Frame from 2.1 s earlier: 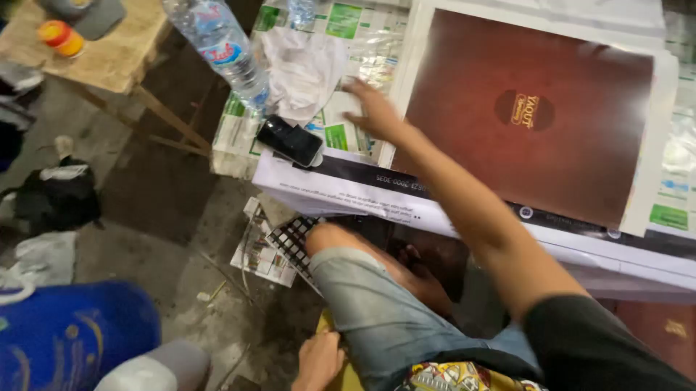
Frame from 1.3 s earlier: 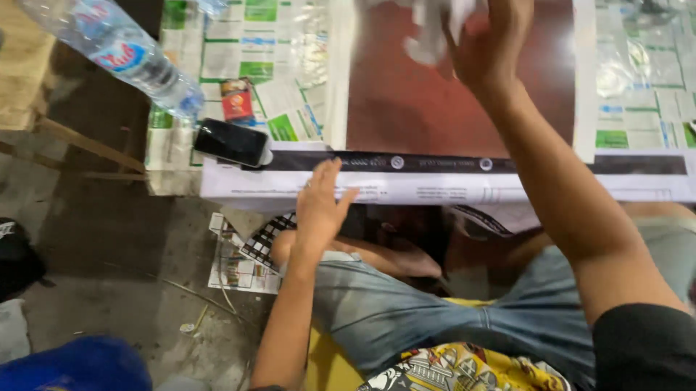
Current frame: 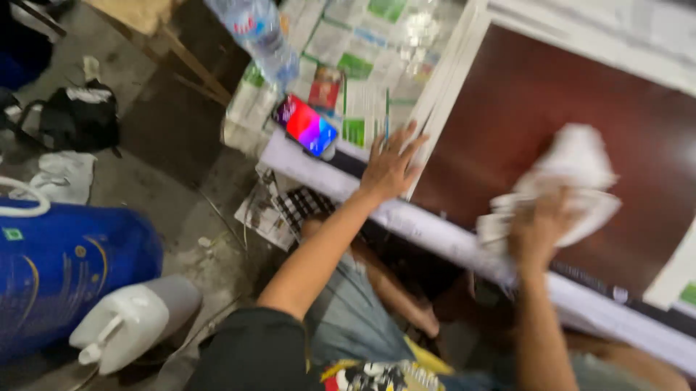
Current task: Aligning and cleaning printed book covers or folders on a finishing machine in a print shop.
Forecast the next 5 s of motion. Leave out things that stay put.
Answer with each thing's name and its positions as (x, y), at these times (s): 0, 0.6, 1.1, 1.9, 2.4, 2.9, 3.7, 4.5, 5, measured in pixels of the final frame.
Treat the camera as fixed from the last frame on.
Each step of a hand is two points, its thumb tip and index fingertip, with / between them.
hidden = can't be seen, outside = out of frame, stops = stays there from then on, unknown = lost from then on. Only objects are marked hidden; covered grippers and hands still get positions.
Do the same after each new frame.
white wiping cloth: (557, 190) (444, 145) (489, 55) (618, 167) (504, 170) (564, 167) (624, 228) (506, 186) (644, 132)
left hand: (420, 170)/(424, 139) (398, 170)/(408, 139) (410, 172)/(412, 142) (410, 173)/(408, 144) (406, 167)/(412, 144) (406, 165)/(412, 143) (414, 164)/(413, 138) (416, 164)/(417, 139) (423, 168)/(417, 138)
right hand: (520, 193)/(547, 170) (431, 151)/(437, 113) (463, 56)/(485, 27) (596, 141)/(637, 132) (480, 187)/(490, 155) (574, 187)/(569, 163) (636, 209)/(672, 202) (469, 207)/(495, 172) (609, 115)/(650, 108)

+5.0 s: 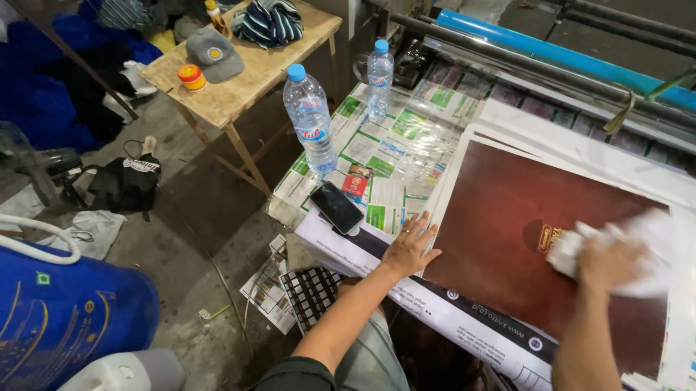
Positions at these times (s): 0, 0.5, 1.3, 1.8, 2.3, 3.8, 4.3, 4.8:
white wiping cloth: (620, 252) (508, 187) (475, 286) (583, 344) (550, 325) (412, 172) stops
right hand: (589, 235)/(620, 234) (490, 196)/(504, 171) (456, 304)/(462, 273) (551, 341)/(576, 322) (535, 342)/(551, 316) unknown

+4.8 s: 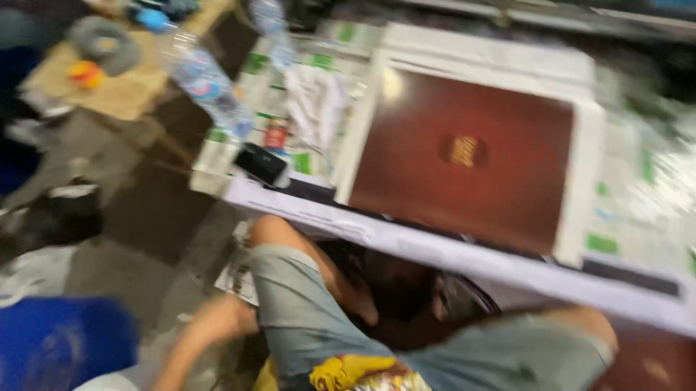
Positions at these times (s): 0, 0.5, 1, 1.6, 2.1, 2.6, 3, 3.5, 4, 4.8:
maroon printed cover sheet: (463, 152) (463, 152) (447, 127) (449, 131) (449, 132) (442, 145) (453, 134) (460, 83) (461, 54) (457, 47)
left hand: (249, 324)/(240, 325) (344, 143)/(324, 134) (354, 152)/(330, 137) (358, 146)/(334, 138) (354, 153)/(317, 136) (376, 237)/(363, 213) (396, 245)/(387, 218) (387, 205)/(390, 173) (384, 214)/(388, 185) (383, 211)/(386, 182)
right hand: (609, 356)/(620, 357) (567, 194)/(590, 192) (546, 189)/(574, 184) (551, 193)/(569, 191) (506, 197)/(548, 176) (433, 219)/(428, 193) (471, 183)/(464, 167) (434, 175)/(450, 145) (444, 142)/(457, 115) (453, 126)/(469, 96)

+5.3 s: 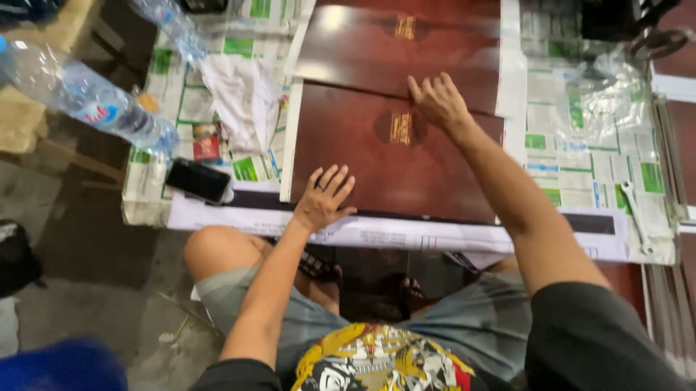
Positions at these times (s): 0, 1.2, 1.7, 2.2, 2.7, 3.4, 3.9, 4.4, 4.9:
white wiping cloth: (242, 100) (242, 100) (298, 81) (512, 79) (413, 67) (476, 128) (448, 147) (347, 126) (505, 181)
maroon printed cover sheet: (405, 28) outside outside outside outside outside hidden hidden hidden
left hand: (354, 209)/(352, 178) (353, 206)/(351, 176) (356, 202)/(348, 163) (351, 200)/(345, 161) (354, 197)/(348, 157) (356, 198)/(350, 160) (340, 176)/(324, 140) (320, 172)/(310, 132) (316, 163)/(313, 124)
right hand: (424, 96)/(412, 76) (256, 120)/(257, 77) (306, 98)/(308, 69) (519, 88)/(537, 69) (387, 50)/(410, 41) (471, 102)/(488, 95) (433, 145)/(439, 125) (318, 134)/(312, 106) (496, 157)/(523, 155)

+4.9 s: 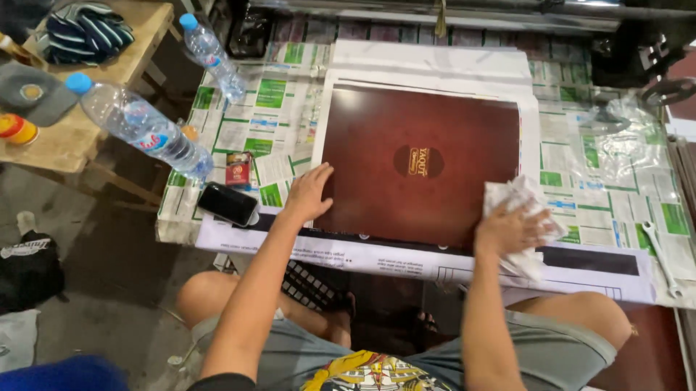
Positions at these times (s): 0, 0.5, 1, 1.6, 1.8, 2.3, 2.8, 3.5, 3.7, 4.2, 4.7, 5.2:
white wiping cloth: (520, 223) (361, 217) (491, 212) (251, 132) stops
maroon printed cover sheet: (419, 162) (419, 162) (419, 162) (419, 162) (419, 168) (422, 141) (427, 76) (428, 58) (428, 58) (428, 58) hidden hidden
maroon printed cover sheet: hidden hidden hidden hidden hidden (421, 167) (421, 167) (421, 167) (429, 172) (434, 174) (433, 141) (423, 88)
left hand: (331, 204)/(329, 168) (327, 181)/(319, 163) (347, 216)/(345, 192) (376, 241)/(377, 220) (380, 236)/(381, 216) (368, 249)/(370, 221) (369, 240)/(375, 218) (369, 237)/(374, 215) (367, 234)/(373, 211) (382, 257)/(381, 231) (377, 253)/(383, 224) (374, 243)/(378, 212)
right hand: (509, 199)/(536, 197) (354, 234)/(349, 209) (482, 200)/(499, 192) (385, 239)/(382, 200) (418, 253)/(405, 222) (400, 231)/(404, 203) (400, 166)/(410, 134) (392, 179)/(409, 141) (401, 249)/(407, 210) (419, 224)/(414, 206) (402, 217)/(415, 185) (406, 182)/(419, 147)

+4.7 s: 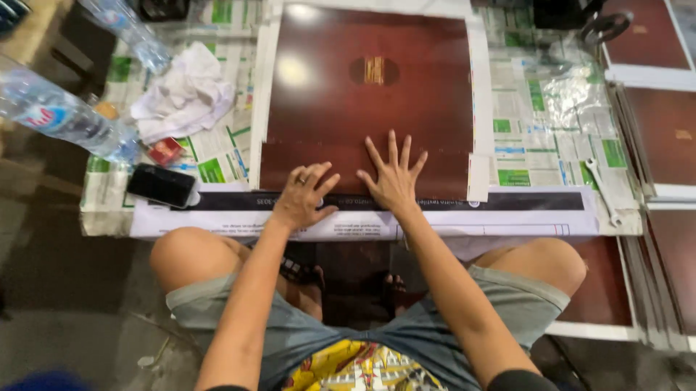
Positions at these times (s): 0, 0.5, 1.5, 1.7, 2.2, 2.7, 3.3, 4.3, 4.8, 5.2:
maroon printed cover sheet: (373, 72) (362, 20) outside outside outside outside outside outside hidden hidden
maroon printed cover sheet: (364, 172) (364, 172) (364, 172) (369, 116) (374, 79) (371, 54) outside outside stops
maroon printed cover sheet: hidden hidden hidden hidden (354, 178) (354, 178) (354, 178) (354, 178) (361, 103) (365, 87)
left hand: (335, 209)/(338, 178) (332, 201)/(333, 168) (326, 194)/(328, 166) (324, 191)/(327, 165) (321, 204)/(315, 181) (318, 183)/(312, 156) (307, 184)/(288, 145) (274, 170)/(223, 131) (237, 198)/(176, 158) (309, 232)/(304, 208)
right hand: (358, 172)/(369, 138) (360, 137)/(371, 100) (350, 124)/(367, 87) (357, 201)/(364, 160) (384, 171)/(377, 143) (367, 149)/(377, 116) (368, 96)/(376, 62) (370, 97)/(381, 63) (371, 193)/(367, 148) (402, 151)/(388, 129)

